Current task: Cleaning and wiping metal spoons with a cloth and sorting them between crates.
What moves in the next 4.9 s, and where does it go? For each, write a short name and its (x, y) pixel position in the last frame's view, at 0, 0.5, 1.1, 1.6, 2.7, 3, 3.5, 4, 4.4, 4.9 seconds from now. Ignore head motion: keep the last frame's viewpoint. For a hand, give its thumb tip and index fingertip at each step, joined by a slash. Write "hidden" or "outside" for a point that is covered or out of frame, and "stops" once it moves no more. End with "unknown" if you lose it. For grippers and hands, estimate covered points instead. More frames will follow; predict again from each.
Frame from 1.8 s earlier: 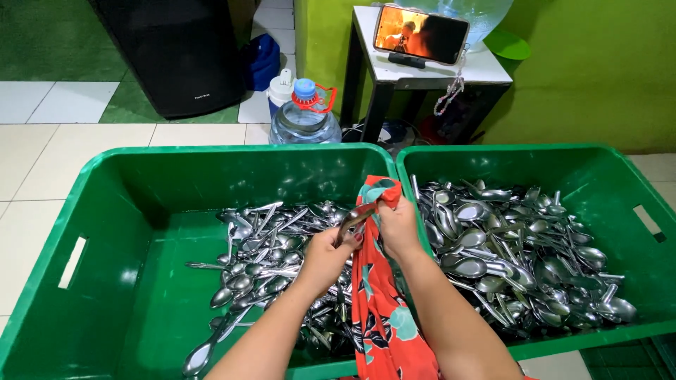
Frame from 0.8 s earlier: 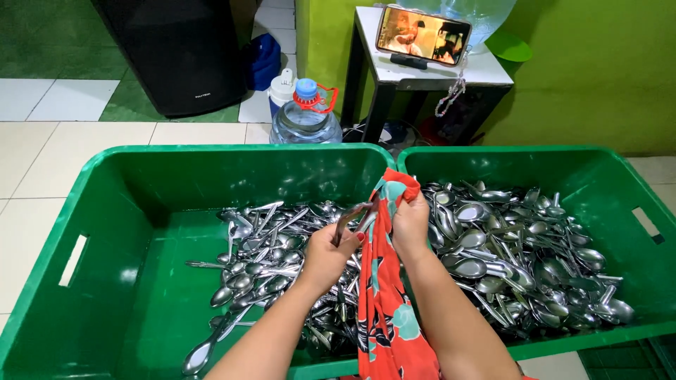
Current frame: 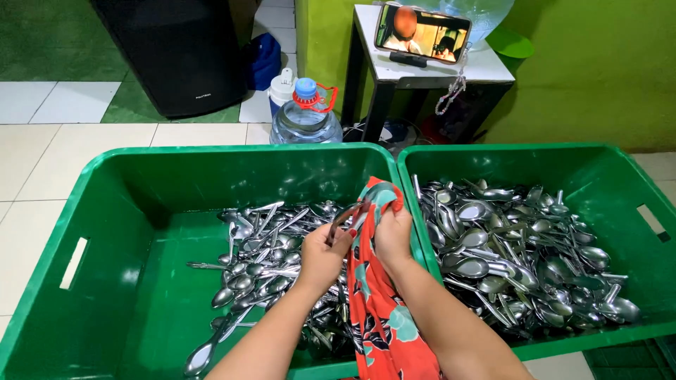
metal spoon: (364, 208) (366, 195) (378, 184) (405, 175) (451, 231) stops
metal spoon: (343, 218) (341, 214) (337, 218) (328, 200) (357, 211) (364, 216) (366, 197) (368, 200) (364, 220) (367, 216)
metal spoon: (340, 221) (338, 217) (334, 221) (325, 205) (342, 208) (350, 222) (351, 221) (348, 221) stops
left hand: (352, 234)/(350, 243) (350, 230)/(348, 240) (353, 229)/(348, 240) (325, 219)/(341, 227) (337, 222)/(347, 230) (354, 237)/(358, 246) (351, 236)/(355, 250) (359, 235)/(357, 249) (353, 237)/(348, 248) (354, 237)/(350, 249)
right hand: (390, 197)/(375, 197) (357, 215)/(356, 218) (362, 217)/(362, 207) (375, 206)/(373, 190) (372, 209)/(364, 213) (381, 198)/(373, 203) (365, 215)/(365, 195) (365, 215)/(370, 195) (371, 201)/(379, 185) (389, 192)/(391, 188)

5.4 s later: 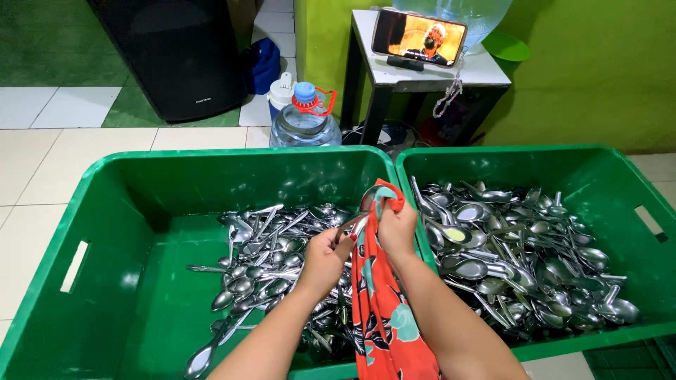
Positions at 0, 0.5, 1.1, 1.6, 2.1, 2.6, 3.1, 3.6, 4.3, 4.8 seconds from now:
metal spoon: (364, 209) (361, 196) (386, 187) (387, 185) hidden hidden hidden hidden hidden hidden
metal spoon: (348, 224) (347, 218) (341, 219) (329, 215) (329, 206) (349, 215) (360, 219) (363, 208) (358, 217) (354, 209)
left hand: (352, 242)/(352, 254) (345, 233)/(344, 247) (351, 229)/(350, 240) (349, 223)/(343, 235) (326, 220)/(344, 230) (347, 237)/(351, 251) (352, 240)/(353, 260) (347, 237)/(350, 258) stops
right hand: (388, 201)/(381, 194) (355, 217)/(352, 208) (370, 203)/(373, 202) (350, 224)/(349, 209) (399, 186)/(390, 195) (349, 226)/(348, 209) (379, 206)/(369, 220) (358, 233)/(357, 207) (380, 196)/(376, 191) (378, 206)/(369, 207)

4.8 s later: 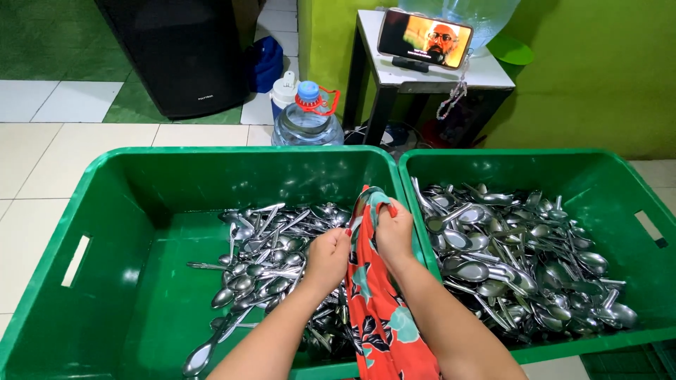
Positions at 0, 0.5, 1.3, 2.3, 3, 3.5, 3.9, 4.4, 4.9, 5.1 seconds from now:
red floral cloth: (378, 293) (373, 299) (379, 290) (395, 283) (367, 299) (364, 307) (362, 305) (358, 318) (364, 308) (376, 285)
metal spoon: (358, 209) (358, 204) (388, 193) (453, 222) stops
left hand: (349, 235)/(350, 253) (344, 231)/(342, 253) (353, 226)/(347, 244) (329, 212)/(336, 212) (344, 232)/(329, 196) (298, 218)/(281, 193) (320, 259)/(294, 196) (332, 253)/(303, 200) (304, 236)/(324, 190) (301, 233)/(331, 192)
right hand: (381, 206)/(372, 207) (352, 220)/(355, 224) (376, 200)/(382, 209) (414, 195)/(404, 190) (362, 218)/(352, 222) (329, 263)/(315, 261) (338, 251)/(329, 255) (323, 248)/(316, 254) (339, 232)/(334, 243) (384, 206)/(378, 209)

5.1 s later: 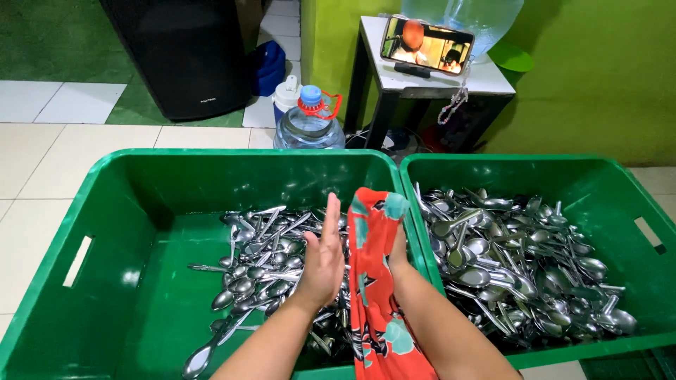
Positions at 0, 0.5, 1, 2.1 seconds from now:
red floral cloth: (377, 287) (368, 309) (370, 313) (386, 297)
left hand: (305, 233)/(335, 193) (353, 232)/(334, 208) (362, 248)/(374, 245) (348, 273)/(351, 235)
right hand: (386, 208)/(380, 212) (338, 230)/(331, 215) (360, 213)/(352, 229) (415, 242)/(390, 197)

